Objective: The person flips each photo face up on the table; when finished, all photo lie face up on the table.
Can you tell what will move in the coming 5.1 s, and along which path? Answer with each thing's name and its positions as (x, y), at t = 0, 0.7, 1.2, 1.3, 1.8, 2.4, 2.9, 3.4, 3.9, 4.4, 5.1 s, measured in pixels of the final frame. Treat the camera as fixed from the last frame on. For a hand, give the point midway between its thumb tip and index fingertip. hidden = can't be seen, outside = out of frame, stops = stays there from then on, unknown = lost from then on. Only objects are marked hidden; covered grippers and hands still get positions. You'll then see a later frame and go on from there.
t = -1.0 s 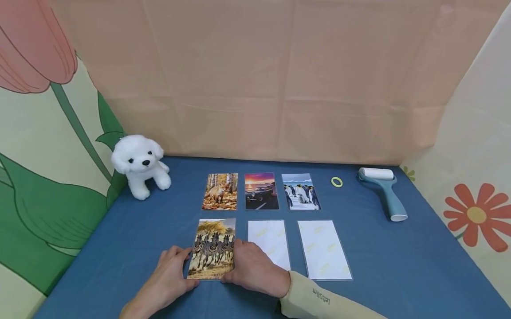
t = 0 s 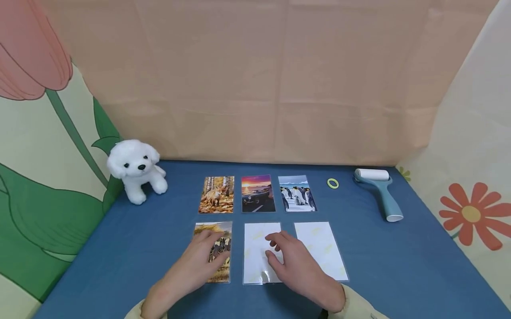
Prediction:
raccoon photo: (263, 252) (263, 252) (263, 252) (263, 252) (265, 251) (274, 245) (287, 249) (293, 241) (288, 237) (281, 235) (272, 237)
left hand: (225, 244) (245, 248) (247, 249) (247, 247) (243, 239) (252, 225) (276, 239) (287, 261) (280, 255) (264, 251) (254, 250)
right hand: (262, 247) (285, 257) (280, 262) (280, 262) (280, 262) (275, 246) (284, 235) (294, 227) (297, 224) (295, 228) (285, 245)

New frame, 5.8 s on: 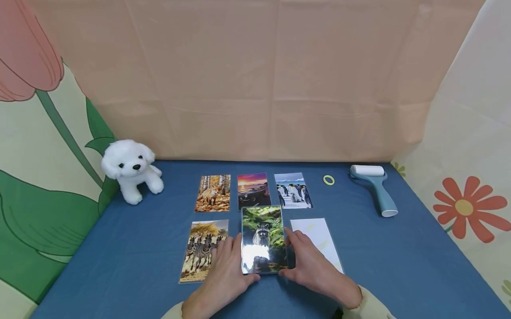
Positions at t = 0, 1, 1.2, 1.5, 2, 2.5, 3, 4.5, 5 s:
raccoon photo: (264, 239) (259, 248) stops
green forest photo: (316, 245) (316, 245) (316, 245) (316, 245) (316, 245) (316, 245) (316, 245) (339, 236) (340, 229)
left hand: (247, 255) (244, 267) (243, 267) (247, 265) (275, 255) (296, 259) (297, 256) (344, 252) (335, 250)
right hand: (276, 250) (273, 261) (273, 262) (274, 260) (296, 242) (325, 247) (329, 255) (339, 234) (349, 224)

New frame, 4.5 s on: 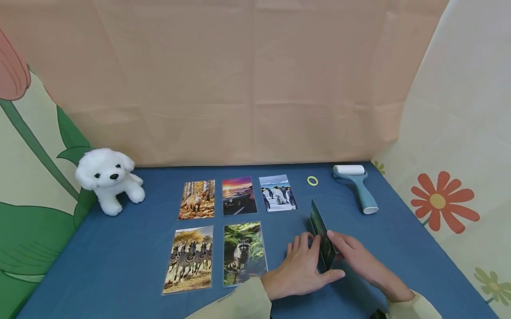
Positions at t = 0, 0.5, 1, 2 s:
green forest photo: (322, 236) (323, 229) (308, 225) (297, 238)
left hand: (328, 251) (319, 250) (293, 239) (283, 255)
right hand: (323, 233) (332, 223) (324, 225) (310, 252)

